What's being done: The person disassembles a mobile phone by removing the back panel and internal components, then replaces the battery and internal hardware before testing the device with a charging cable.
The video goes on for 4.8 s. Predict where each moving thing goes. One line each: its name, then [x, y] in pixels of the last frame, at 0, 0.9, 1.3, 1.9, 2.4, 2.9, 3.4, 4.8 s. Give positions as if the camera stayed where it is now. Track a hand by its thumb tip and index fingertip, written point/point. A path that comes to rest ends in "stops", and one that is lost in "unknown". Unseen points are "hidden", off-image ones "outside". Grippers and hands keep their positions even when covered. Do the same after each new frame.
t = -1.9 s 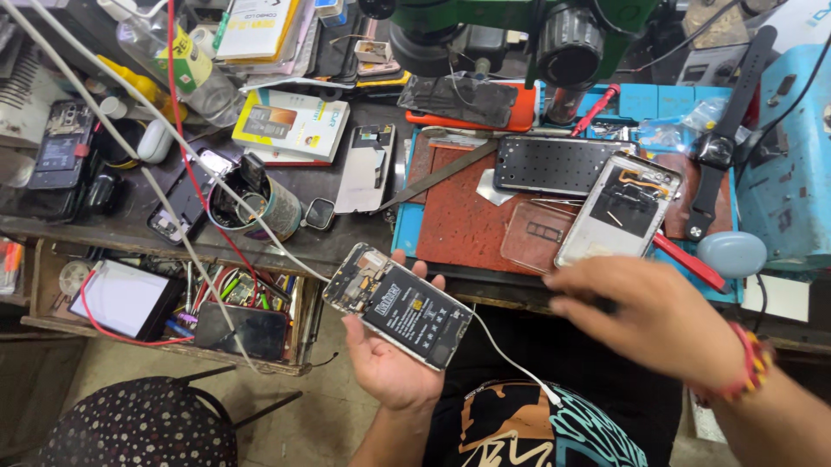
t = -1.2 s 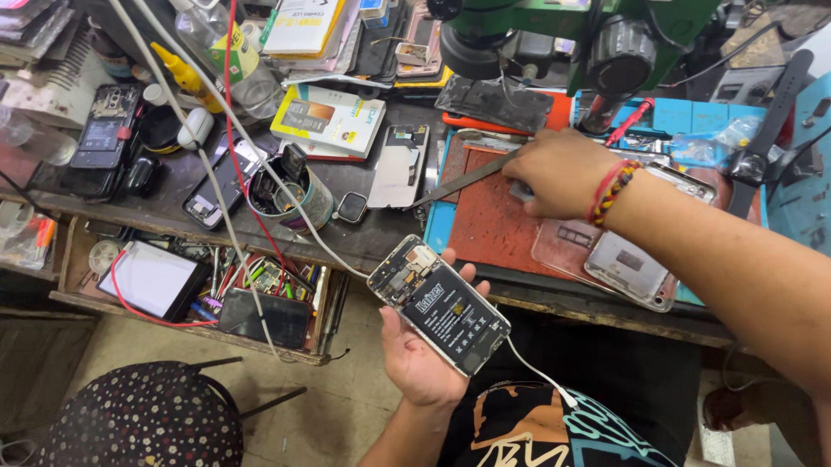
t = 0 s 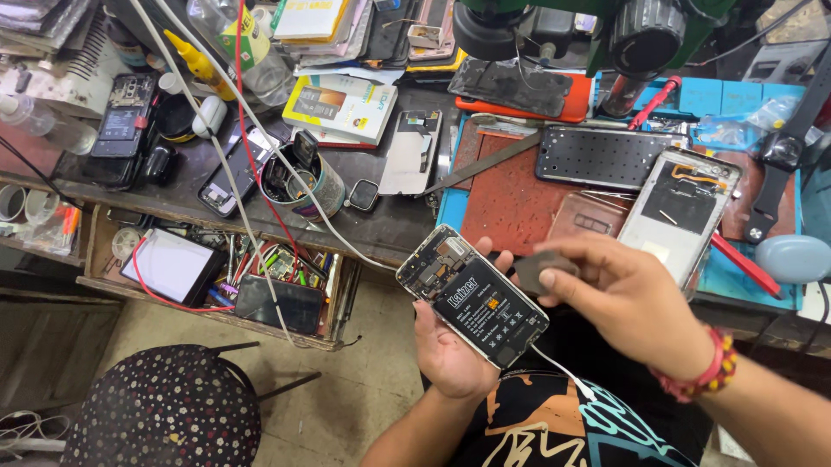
opened phone body: [471, 297] [489, 306] [499, 311] [507, 315] [504, 314] [511, 321] [511, 323] [523, 318]
black Kaizer battery: [482, 307] [499, 318] [509, 326] [517, 330] [513, 328] [520, 337] [520, 338] [534, 334]
pentagonal metal pry pick: [543, 272] [557, 307] [567, 316] [569, 315] [563, 317] [568, 324] [568, 327] [568, 307]
left hand: [411, 299]/[454, 242] [431, 307]/[480, 252] [436, 302]/[495, 257] [448, 308]/[504, 261] [448, 312]/[503, 263] [451, 312]/[517, 274] [453, 310]/[520, 275] [480, 319]/[537, 275]
right hand: [549, 278]/[536, 252] [559, 314]/[552, 286] [570, 316]/[558, 297] [574, 316]/[562, 291] [568, 324]/[565, 307] [576, 323]/[563, 309] [575, 327]/[563, 311] [576, 315]/[579, 296]

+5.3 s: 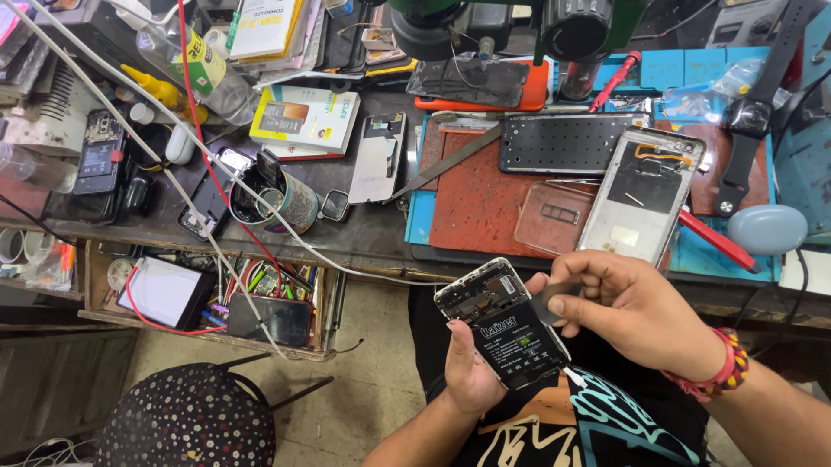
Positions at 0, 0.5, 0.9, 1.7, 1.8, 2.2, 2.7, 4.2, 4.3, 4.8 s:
opened phone body: [503, 323] [500, 312] [465, 297] [452, 283] [454, 286] [461, 290] [474, 283] [440, 285] [443, 279] [525, 273]
black Kaizer battery: [513, 339] [511, 326] [480, 308] [468, 293] [469, 296] [475, 301] [484, 294] [453, 292] [455, 286] [533, 287]
pentagonal metal pry pick: [554, 304] [546, 290] [494, 213] [482, 152] stops
red utility knife: [715, 241] [715, 241] [715, 241] [715, 241] [715, 241] [725, 238] [781, 258] [524, 150] [541, 150] [541, 150]
left hand: [450, 319]/[519, 281] [448, 304]/[525, 272] [411, 299]/[448, 248] [389, 294]/[433, 236] [395, 291]/[437, 238] [401, 291]/[443, 239] [414, 281]/[458, 234] [390, 283]/[426, 235] [394, 273]/[435, 227] [494, 277]/[509, 250]
right hand: [559, 302]/[551, 289] [551, 303]/[554, 268] [506, 218]/[500, 189] [761, 234]/[775, 204] [746, 243]/[766, 210] [722, 247]/[731, 224] [794, 273]/[791, 255] [503, 220]/[495, 192] [506, 255]/[506, 222] [582, 291]/[561, 271]

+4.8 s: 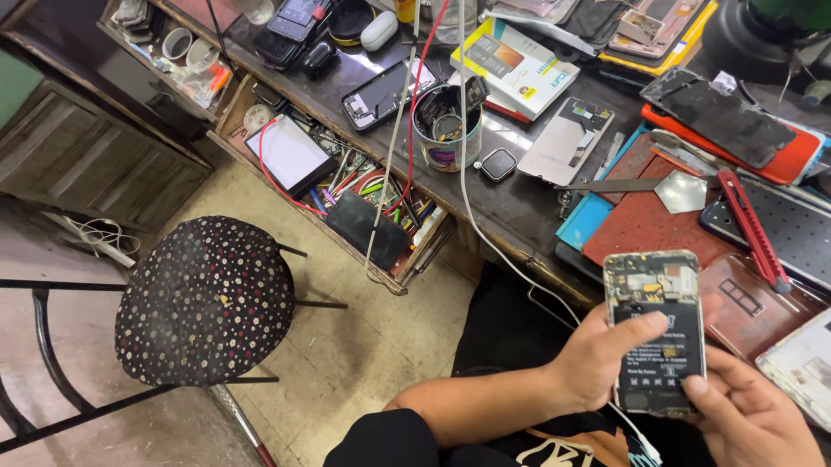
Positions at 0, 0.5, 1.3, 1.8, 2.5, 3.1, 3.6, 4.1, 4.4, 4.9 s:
opened phone body: [656, 333] [714, 381] [665, 366] [664, 370] [650, 373] [631, 380] [650, 377] [633, 366] [629, 369] [642, 390]
black Kaizer battery: [657, 352] [711, 403] [666, 381] [666, 384] [651, 392] [633, 402] [653, 397] [635, 385] [633, 388] [651, 413]
long metal tweezers: hidden hidden hidden hidden [199, 188] hidden hidden [655, 448] outside outside
left hand: [654, 323]/[677, 306] [289, 139]/[292, 130] [350, 151]/[355, 147] [349, 153]/[359, 149] [173, 200]/[177, 194] [567, 308]/[669, 343] [578, 301]/[694, 349] [558, 295]/[675, 320] [544, 313]/[665, 327] [573, 370]/[678, 360]
right hand: [694, 383]/[676, 350] [716, 428]/[703, 392] [702, 412]/[694, 379] [700, 419]/[693, 384] [696, 428]/[670, 387] [677, 444]/[645, 396] [644, 453]/[635, 419] outside/[659, 466] outside outside

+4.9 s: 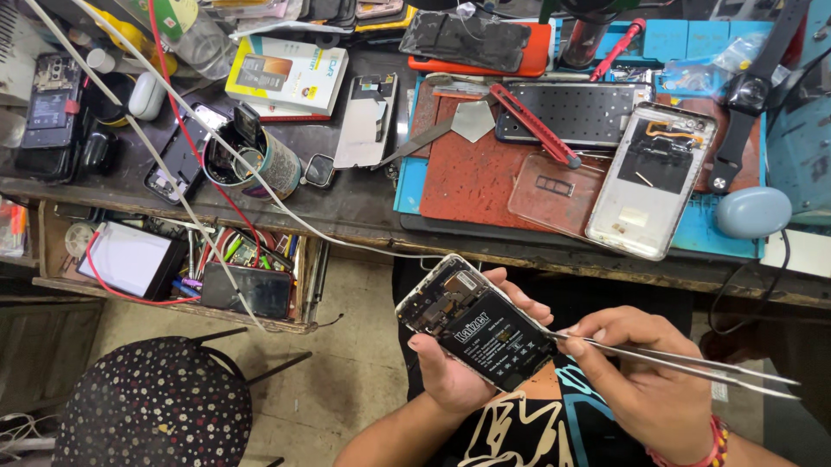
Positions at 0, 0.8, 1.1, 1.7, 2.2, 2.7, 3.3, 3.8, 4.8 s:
opened phone body: [476, 322] [488, 325] [485, 325] [494, 329] [485, 328] [492, 337] [496, 329] stops
black Kaizer battery: [491, 337] [501, 342] [499, 340] [507, 346] [500, 343] [505, 352] [509, 345] stops
long metal tweezers: [675, 362] [653, 303] [672, 328] [645, 314] [667, 324] [634, 315] [674, 344] [657, 310] [658, 312]
left hand: [408, 343]/[500, 275] [436, 325]/[514, 285] [435, 324]/[516, 287] [437, 323]/[527, 297] [437, 332]/[520, 302] [435, 345]/[532, 336] [436, 335]/[530, 304] [449, 343]/[535, 307] [446, 344]/[547, 315]
right hand: [578, 347]/[598, 334] [588, 333]/[601, 322] [591, 342]/[606, 336] [589, 337]/[602, 330] [588, 341]/[599, 336] [588, 338]/[596, 336] [589, 344]/[602, 335] [579, 327]/[590, 326] [583, 331]/[596, 325]

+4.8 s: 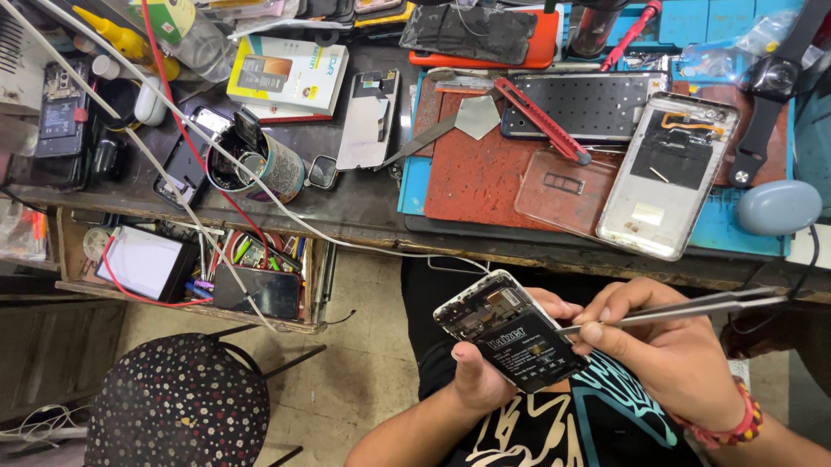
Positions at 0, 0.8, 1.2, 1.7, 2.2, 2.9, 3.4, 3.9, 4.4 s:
opened phone body: [508, 332] [509, 330] [500, 321] [499, 317] [493, 304] [435, 257] [426, 214] [445, 176] [453, 166]
black Kaizer battery: [522, 348] [524, 348] [520, 341] [522, 337] [580, 312] [674, 285] [669, 298] [662, 301] [662, 296]
long metal tweezers: [675, 311] [652, 301] [716, 345] [592, 359] [704, 303] [777, 296] [772, 302] [780, 293] [779, 289]
left hand: [451, 348]/[557, 315] [445, 341]/[551, 314] [448, 338]/[529, 286] [448, 340]/[528, 279] [414, 310]/[516, 262] [410, 206]/[456, 230] [445, 208]/[446, 184] [461, 195]/[480, 156] [462, 178]/[468, 123]
right hand: [595, 331]/[608, 324] [594, 325]/[603, 315] [614, 323]/[594, 321] [544, 355]/[560, 311] [613, 326]/[603, 306] [695, 298]/[687, 288] [691, 306]/[676, 297] [692, 311]/[674, 294] [695, 304]/[674, 290]

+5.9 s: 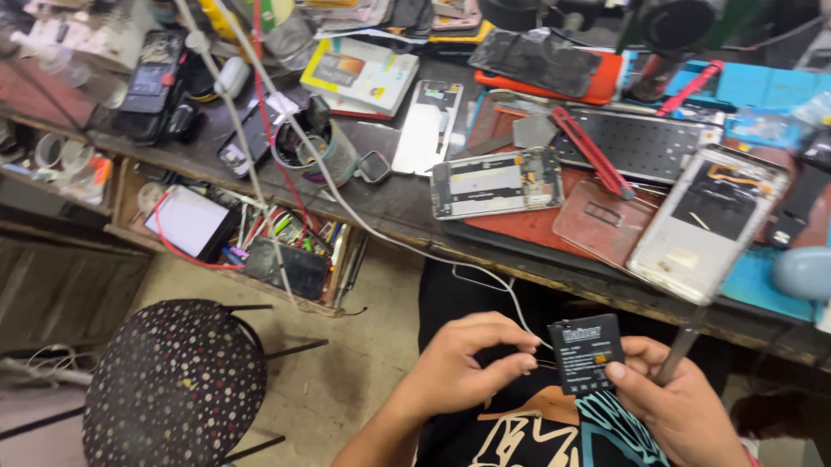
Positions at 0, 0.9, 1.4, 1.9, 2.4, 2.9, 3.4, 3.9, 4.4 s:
black Kaizer battery: [588, 353] [491, 332] [531, 343] [567, 334] [578, 332] [578, 322] [587, 339] [596, 334] [587, 330]
long metal tweezers: [680, 348] [602, 381] [799, 329] outside outside outside [824, 330] [779, 350] [774, 374]
silver phone back panel: [708, 224] [708, 224] [708, 224] [739, 225] [713, 259] [707, 284] [670, 288] [641, 276] [640, 284]
clear plastic phone case: [601, 224] [601, 224] [601, 224] [601, 224] [601, 224] [601, 224] [622, 233] [657, 242] [657, 242]
left hand: [528, 362]/[532, 339] [480, 324]/[488, 319] [535, 322]/[541, 329] [576, 310]/[571, 318] [588, 311]/[590, 311] [592, 310]/[605, 294] [614, 309]/[630, 284] [612, 283]/[630, 306] [604, 278]/[612, 310]
right hand: [614, 366]/[602, 350] [587, 394]/[582, 371] [735, 300]/[790, 257] [766, 284]/[805, 254] [761, 315]/[783, 280] [760, 322]/[758, 306] [736, 328]/[735, 314] [699, 332]/[709, 315] [689, 354]/[709, 326]

